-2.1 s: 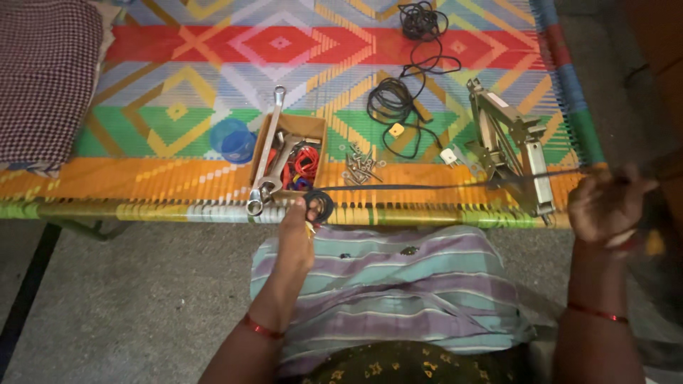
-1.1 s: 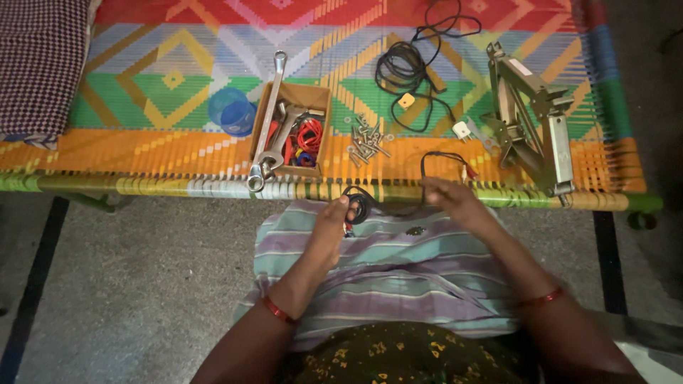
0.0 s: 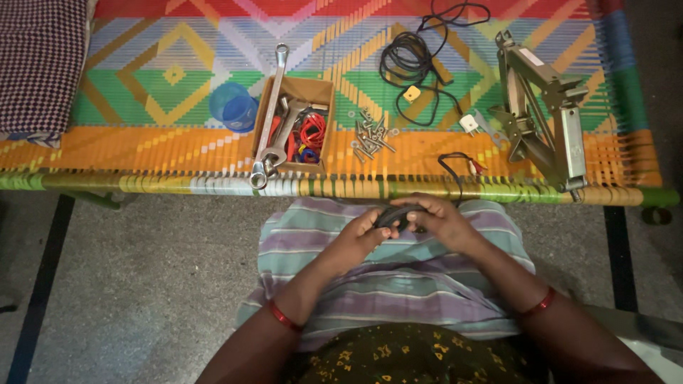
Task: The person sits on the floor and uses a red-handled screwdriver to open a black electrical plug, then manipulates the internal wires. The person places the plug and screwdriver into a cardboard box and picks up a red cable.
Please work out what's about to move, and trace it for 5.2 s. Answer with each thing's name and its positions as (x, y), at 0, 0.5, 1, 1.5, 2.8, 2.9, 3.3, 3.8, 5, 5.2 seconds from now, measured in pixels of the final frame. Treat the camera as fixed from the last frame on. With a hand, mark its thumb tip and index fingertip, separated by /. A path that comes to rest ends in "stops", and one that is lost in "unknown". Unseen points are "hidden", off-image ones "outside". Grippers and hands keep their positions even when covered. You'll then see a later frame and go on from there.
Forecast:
black RCA cable with red, yellow and white plugs: (397, 215) (398, 217) (397, 217) (394, 219) (382, 219) (388, 228) (397, 229) (400, 227) (396, 217) (395, 218)
left hand: (389, 231)/(394, 227) (395, 234)/(400, 225) (388, 225)/(396, 228) (395, 227)/(400, 224) (385, 225)/(389, 221) (386, 229)/(393, 230) (396, 237)/(401, 233) (391, 233)/(400, 233) (396, 234)/(388, 194) (390, 232)/(389, 221)
right hand: (408, 217)/(393, 203) (408, 213)/(395, 208) (412, 209)/(401, 199) (431, 195)/(424, 187) (400, 246)/(388, 236) (404, 236)/(396, 224) (415, 221)/(397, 207) (411, 216)/(401, 205) stops

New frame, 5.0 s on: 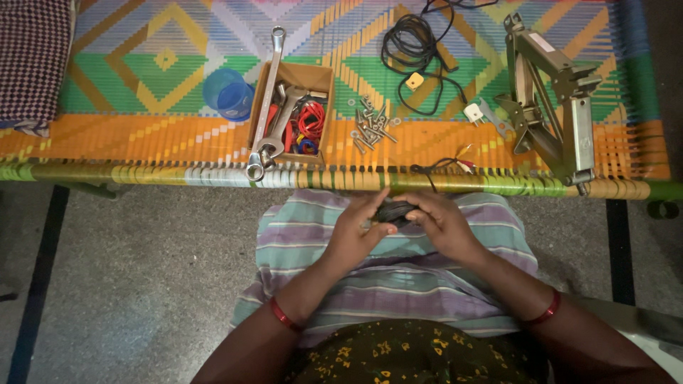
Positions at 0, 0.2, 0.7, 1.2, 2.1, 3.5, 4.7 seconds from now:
black RCA cable with red, yellow and white plugs: (395, 212) (394, 214) (393, 211) (384, 196) (294, 169) (384, 220) (413, 225)
left hand: (395, 230)/(387, 189) (388, 228)/(387, 217) (391, 228)/(398, 219) (370, 208)/(377, 202) (295, 173)/(293, 164) (394, 226)/(399, 220) (402, 232)/(414, 227)
right hand: (409, 214)/(399, 198) (409, 214)/(400, 199) (409, 210)/(397, 196) (408, 204)/(399, 186) (398, 251)/(369, 231) (381, 254)/(385, 250) (460, 175)/(455, 174)

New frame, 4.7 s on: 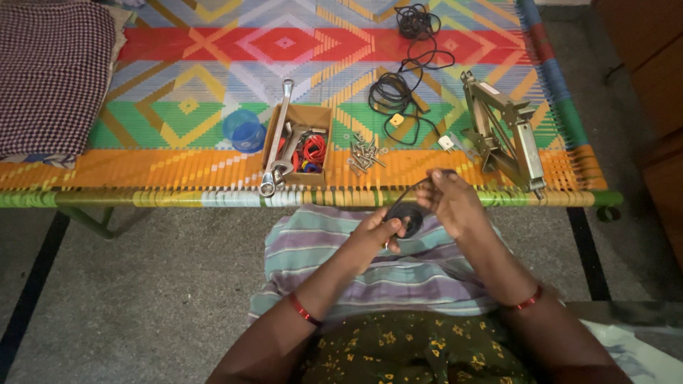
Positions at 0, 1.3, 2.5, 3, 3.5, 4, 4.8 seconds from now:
black RCA cable with red, yellow and white plugs: (406, 218) (396, 208) (351, 180) (356, 185) (363, 181) (366, 183) (383, 206)
left hand: (399, 220)/(407, 219) (393, 216)/(381, 178) (346, 180)/(348, 181) (351, 182)/(350, 183) (354, 186)/(358, 182) (362, 189)/(364, 181) (382, 211)/(383, 197)
right hand: (438, 176)/(434, 177) (402, 209)/(392, 188) (419, 202)/(395, 187) (407, 238)/(393, 227) (394, 239)/(382, 228) (394, 238)/(385, 229) (391, 233)/(387, 219)

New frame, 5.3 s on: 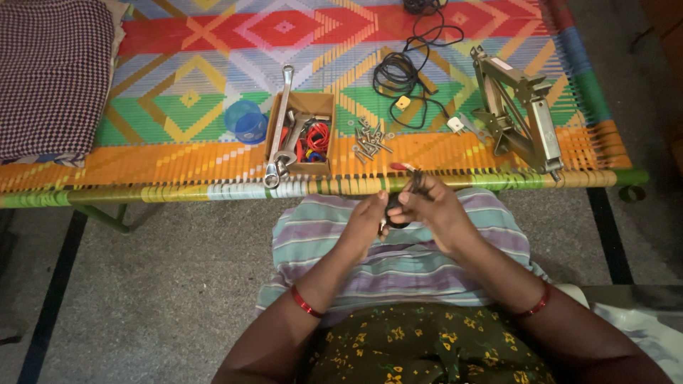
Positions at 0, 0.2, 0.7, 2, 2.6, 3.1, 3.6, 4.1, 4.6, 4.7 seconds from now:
black RCA cable with red, yellow and white plugs: (399, 208) (407, 208) (399, 206) (393, 209) (395, 211) (398, 214) (391, 219) (401, 224) stops
left hand: (383, 191)/(394, 208) (405, 222)/(404, 224) (394, 210)/(399, 210) (398, 222)/(392, 204) (395, 220)/(387, 204) (395, 227)/(391, 209) (397, 236)/(394, 225) stops
right hand: (404, 195)/(405, 195) (414, 187)/(411, 188) (410, 217)/(400, 202) (408, 216)/(395, 176) (405, 216)/(393, 189) (406, 217)/(400, 175) (405, 213)/(392, 190) (406, 225)/(397, 208) (409, 225)/(396, 208) (403, 223)/(399, 208)

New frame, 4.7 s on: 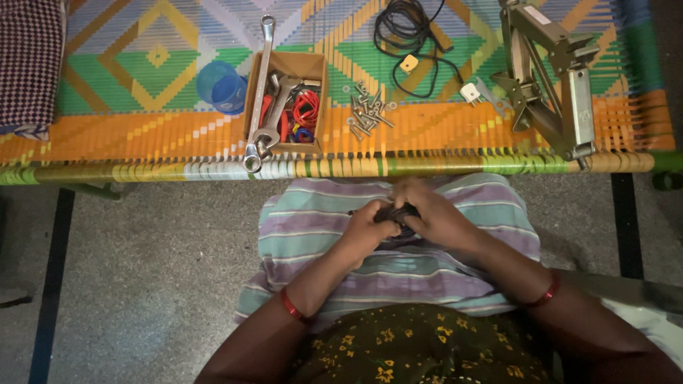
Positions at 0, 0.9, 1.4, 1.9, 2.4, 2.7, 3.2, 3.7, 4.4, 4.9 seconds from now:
black RCA cable with red, yellow and white plugs: (398, 219) (384, 204) (386, 201) (393, 204) (393, 208) (391, 211) (400, 211) (398, 209) (394, 204) (396, 219)
left hand: (398, 229)/(396, 214) (390, 216)/(390, 207) (394, 215)/(390, 202) (394, 217)/(388, 193) (389, 219)/(388, 195) (393, 227)/(394, 211) (392, 232)/(404, 218) (392, 222)/(399, 212) (395, 219)/(384, 200) (399, 231)/(389, 215)
right hand: (405, 220)/(400, 205) (401, 215)/(397, 206) (401, 208)/(399, 203) (403, 210)/(409, 203) (415, 209)/(413, 218) (418, 222)/(412, 227) (426, 203)/(416, 196) (406, 222)/(394, 186) (412, 205)/(403, 183) (410, 214)/(395, 200)

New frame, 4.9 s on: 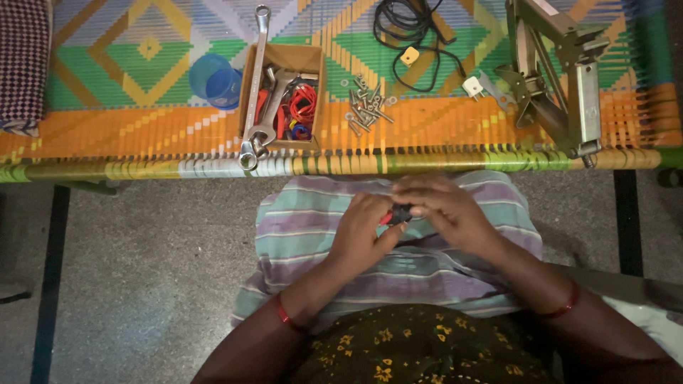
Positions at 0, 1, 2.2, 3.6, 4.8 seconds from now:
black RCA cable with red, yellow and white plugs: (398, 214) (407, 228) (384, 207) (387, 202) (417, 216)
left hand: (401, 226)/(391, 210) (390, 209)/(401, 212) (383, 209)/(382, 192) (390, 211)/(384, 198) (416, 234)/(394, 201)
right hand: (412, 209)/(398, 194) (414, 203)/(408, 209) (414, 193)/(411, 177) (410, 213)/(408, 205) (438, 193)/(429, 191)

